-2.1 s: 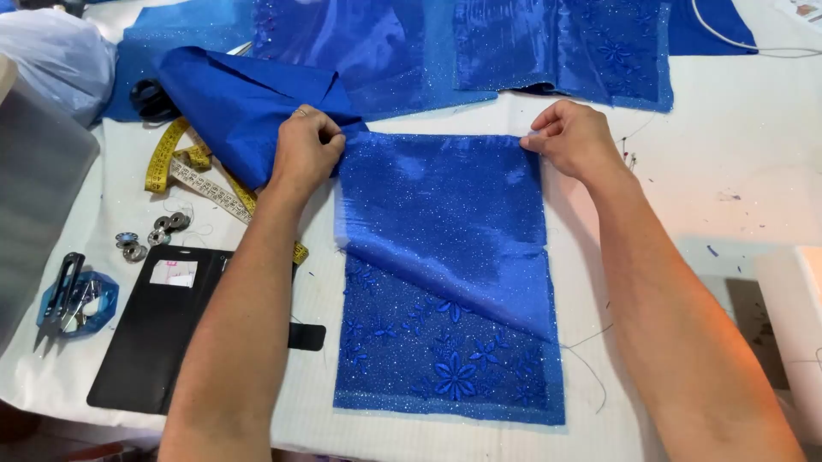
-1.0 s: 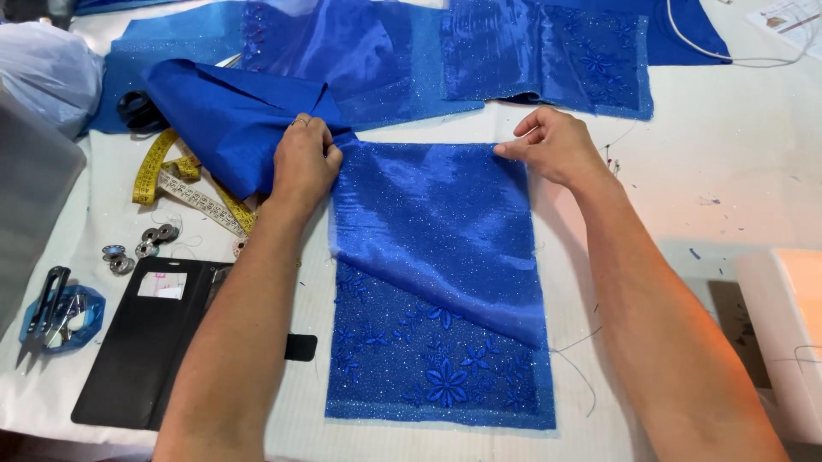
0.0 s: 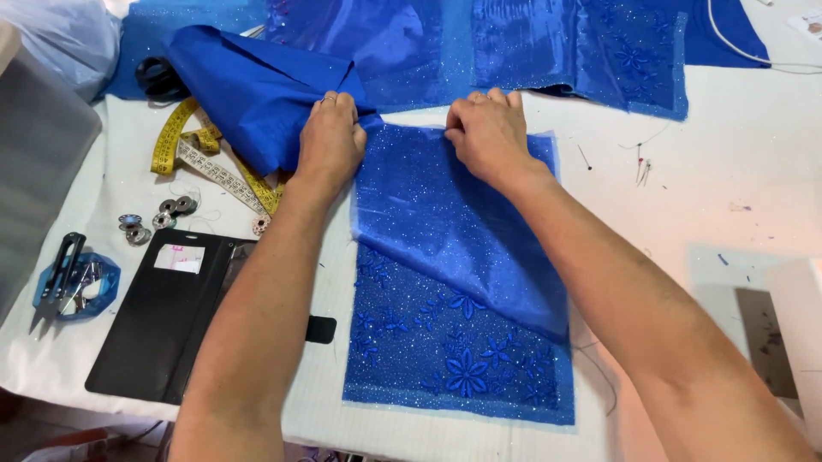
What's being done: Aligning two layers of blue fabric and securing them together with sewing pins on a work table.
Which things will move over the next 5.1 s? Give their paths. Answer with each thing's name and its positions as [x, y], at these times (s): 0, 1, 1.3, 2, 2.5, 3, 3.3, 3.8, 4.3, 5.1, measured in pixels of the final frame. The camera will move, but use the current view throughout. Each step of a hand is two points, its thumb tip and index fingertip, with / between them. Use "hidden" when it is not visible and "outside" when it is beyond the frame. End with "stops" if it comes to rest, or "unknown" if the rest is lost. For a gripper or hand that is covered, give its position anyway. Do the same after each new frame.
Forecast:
left hand: [352, 126]/[350, 124] [351, 125]/[350, 109] [373, 129]/[360, 112] [463, 390]/[463, 282] [447, 392]/[460, 285] [450, 389]/[479, 290] [451, 386]/[478, 297] [452, 381]/[478, 296] [455, 382]/[482, 296] [515, 286]/[511, 221]
right hand: [451, 135]/[455, 129] [378, 227]/[411, 165] [385, 219]/[410, 155] [391, 213]/[413, 152] [404, 234]/[414, 177] [428, 365]/[454, 261] [457, 356]/[481, 258] outside/[480, 345] [449, 426]/[492, 311] [468, 417]/[517, 306]

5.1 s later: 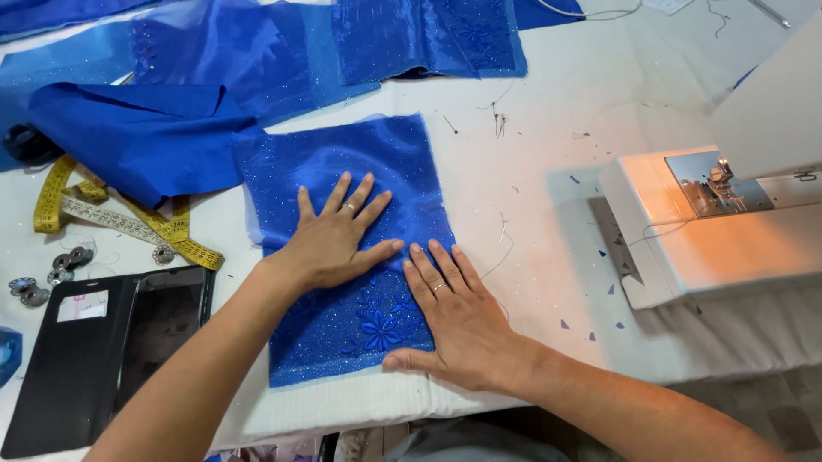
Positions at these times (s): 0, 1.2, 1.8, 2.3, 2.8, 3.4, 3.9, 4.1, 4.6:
left hand: [399, 243]/[390, 192] [413, 132]/[350, 107] [388, 108]/[323, 96] [342, 117]/[326, 119] [425, 333]/[429, 287] [443, 325]/[438, 275] stops
right hand: [382, 366]/[403, 260] [413, 373]/[426, 272] [415, 371]/[425, 270] [418, 369]/[425, 274] [454, 344]/[457, 250] [455, 359]/[446, 277] [466, 127]/[470, 132] [478, 124]/[465, 130] [489, 168]/[488, 161]

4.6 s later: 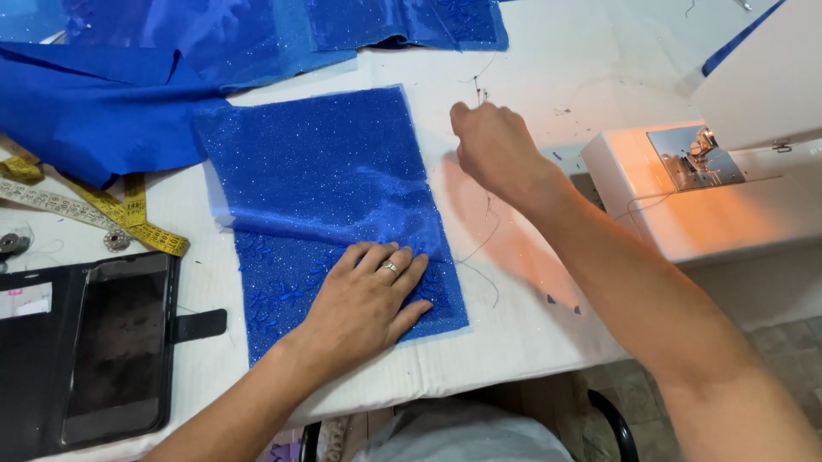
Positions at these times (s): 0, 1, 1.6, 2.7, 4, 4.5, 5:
sewing pin: hidden [427, 247] [426, 246] [441, 259] [429, 256] stops
right hand: [473, 143]/[472, 135] [442, 248]/[437, 241] [440, 249]/[436, 239] [453, 267]/[454, 262] [439, 262]/[446, 261] [435, 265]/[442, 265] [453, 243]/[461, 236]

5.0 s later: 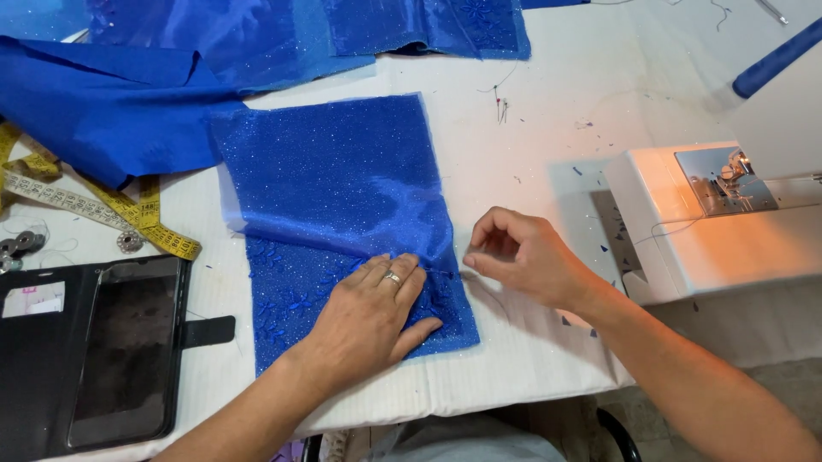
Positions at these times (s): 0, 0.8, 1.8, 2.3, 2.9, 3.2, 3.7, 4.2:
left hand: [442, 323]/[422, 273] [441, 323]/[437, 277] [399, 366]/[373, 250] [394, 362]/[371, 249] [392, 356]/[372, 248] stops
right hand: [467, 260]/[476, 253] [458, 294]/[437, 271] [418, 378]/[385, 262] [402, 349]/[373, 246] [385, 240]/[373, 184] [400, 371]/[377, 255] [442, 136]/[439, 136] [489, 94]/[510, 96]

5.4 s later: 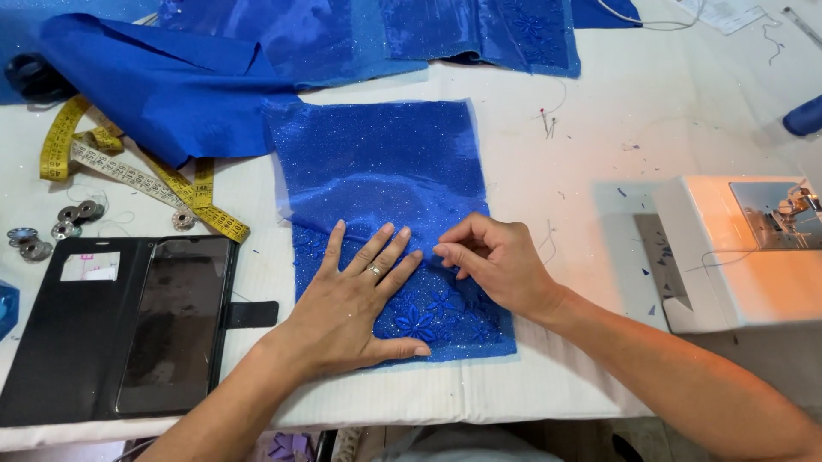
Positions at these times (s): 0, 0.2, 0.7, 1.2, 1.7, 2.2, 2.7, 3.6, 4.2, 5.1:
right hand: [438, 249]/[440, 248] [436, 249]/[439, 249] [438, 248]/[443, 250] [436, 252]/[442, 252] [444, 274]/[452, 274] [443, 289]/[452, 277] [448, 286]/[455, 275] [433, 284]/[444, 271] [432, 283]/[444, 270] [433, 285]/[455, 272]

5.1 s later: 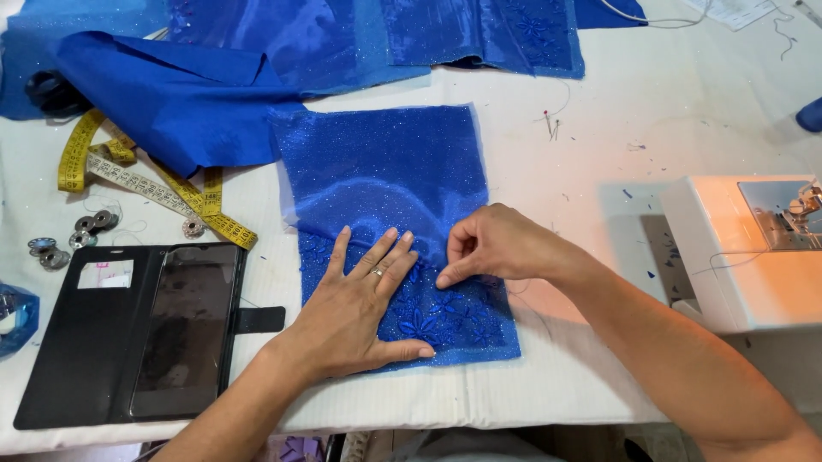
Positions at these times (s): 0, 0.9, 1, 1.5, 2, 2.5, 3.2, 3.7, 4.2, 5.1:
left hand: [435, 355]/[418, 249] [433, 353]/[428, 257] [433, 355]/[428, 259] [389, 289]/[380, 266] [399, 314]/[368, 245] [402, 323]/[367, 242] [402, 322]/[367, 241] [399, 322]/[365, 242] [395, 320]/[364, 241] [392, 321]/[344, 242]
right hand: [437, 288]/[459, 275] [389, 229]/[372, 233] [404, 206]/[382, 198] [395, 296]/[381, 255] [403, 333]/[378, 245] [367, 235]/[357, 180] [410, 352]/[382, 253] [409, 360]/[381, 257] [395, 345]/[377, 252] [375, 339]/[367, 246]

